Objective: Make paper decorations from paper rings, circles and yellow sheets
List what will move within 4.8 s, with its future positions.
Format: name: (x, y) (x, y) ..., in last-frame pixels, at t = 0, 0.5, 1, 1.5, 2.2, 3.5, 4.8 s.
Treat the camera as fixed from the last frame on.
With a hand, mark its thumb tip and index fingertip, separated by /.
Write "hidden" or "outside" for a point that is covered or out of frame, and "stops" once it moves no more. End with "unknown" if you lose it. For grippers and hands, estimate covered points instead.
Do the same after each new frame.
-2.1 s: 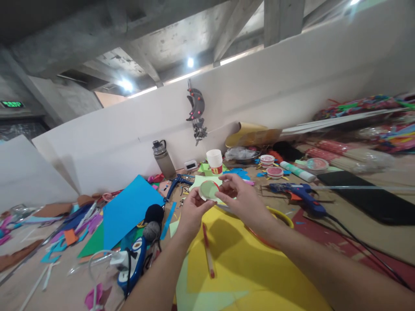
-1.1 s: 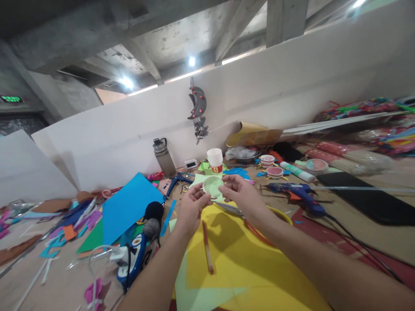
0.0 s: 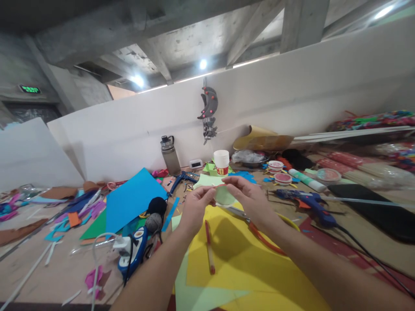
shallow green-lined paper cup: hidden hidden hidden (211, 190) (197, 210) (213, 214) (213, 214)
left hand: (216, 189)/(218, 190) (211, 184)/(213, 185) (211, 185)/(208, 183) (208, 183)/(211, 185) (201, 206)/(198, 193) (213, 189)/(215, 194) (221, 196)/(217, 198)
right hand: (227, 184)/(222, 183) (227, 183)/(221, 184) (225, 185)/(223, 184) (219, 197)/(217, 177) (220, 192)/(224, 181) (218, 200)/(216, 184) (217, 205)/(216, 183)

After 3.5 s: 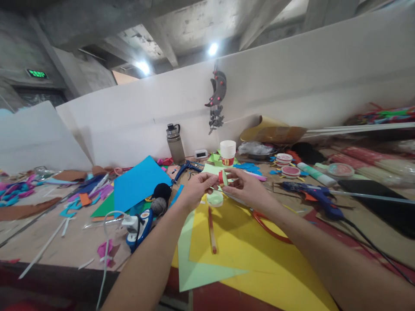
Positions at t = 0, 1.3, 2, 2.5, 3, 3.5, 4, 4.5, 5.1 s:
shallow green-lined paper cup: (215, 199) (215, 199) (215, 199) (215, 199) (215, 199) (215, 199) (215, 199) (216, 199) (217, 185)
left hand: (218, 175)/(219, 181) (226, 183)/(221, 185) (225, 183)/(222, 188) (226, 183)/(219, 189) (228, 185)/(221, 192) (227, 184)/(221, 191) (226, 184)/(221, 192) (216, 209)/(214, 198) (222, 196)/(220, 177)
right hand: (222, 187)/(221, 172) (221, 192)/(221, 172) (224, 192)/(221, 177) (226, 191)/(229, 175) (228, 192)/(232, 175) (231, 190)/(232, 174) (225, 192)/(221, 171) (224, 192)/(224, 173) (224, 193)/(221, 175)

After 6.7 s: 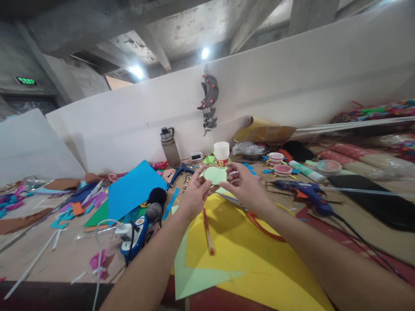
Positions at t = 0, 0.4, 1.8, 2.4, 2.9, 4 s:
shallow green-lined paper cup: (213, 181) (213, 179) (212, 179) (207, 179) (203, 179) (210, 183)
left hand: (213, 180)/(207, 165) (218, 187)/(214, 167) (216, 185)/(214, 166) (213, 183)/(214, 169) (203, 178)/(204, 172) (208, 180)/(207, 172)
right hand: (220, 181)/(223, 167) (217, 187)/(217, 171) (218, 187)/(216, 172) (218, 187)/(218, 169) (226, 177)/(220, 178) (221, 184)/(220, 186)

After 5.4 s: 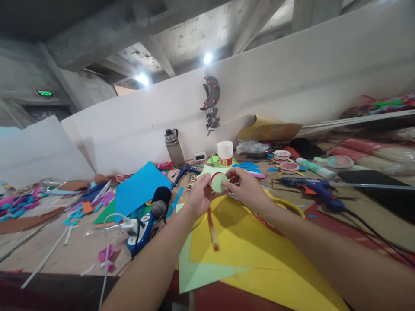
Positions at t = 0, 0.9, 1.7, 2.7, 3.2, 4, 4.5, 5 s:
shallow green-lined paper cup: (215, 182) (210, 178) (190, 174) (189, 174) (195, 172) (200, 174) stops
red paper ring with green circle: (219, 182) (222, 177) (219, 211) stops
large red-handled scissors: (257, 214) (257, 214) (251, 206) (239, 187) (240, 193) (237, 199) stops
left hand: (209, 171)/(216, 173) (203, 172)/(210, 171) (183, 163)/(192, 166) (184, 166)/(192, 166) (192, 164)/(198, 166) (197, 167)/(204, 169) (200, 167)/(204, 171) (201, 167)/(204, 174)
right hand: (224, 181)/(226, 178) (220, 186)/(220, 170) (254, 201)/(250, 199) (234, 186)/(230, 182) (239, 194)/(230, 184) (236, 202)/(229, 195) stops

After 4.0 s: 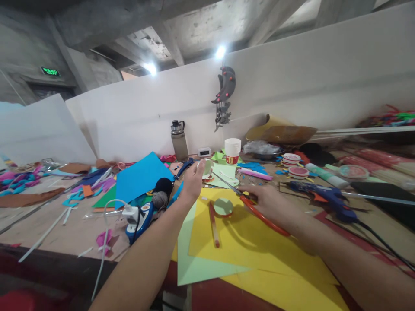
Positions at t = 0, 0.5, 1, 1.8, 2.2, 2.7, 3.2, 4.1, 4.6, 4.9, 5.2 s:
large red-handled scissors: (244, 197) (243, 197) (243, 198) (243, 199) (243, 199) (242, 198) (241, 197) (245, 188) stops
left hand: (204, 160)/(210, 163) (208, 160)/(211, 165) (208, 161)/(211, 168) (207, 159)/(212, 171) (208, 160)/(211, 171) (208, 160)/(212, 169) (207, 158)/(209, 167) (195, 155)/(205, 155) (199, 157)/(206, 159) (199, 158)/(208, 160) (200, 160)/(208, 160)

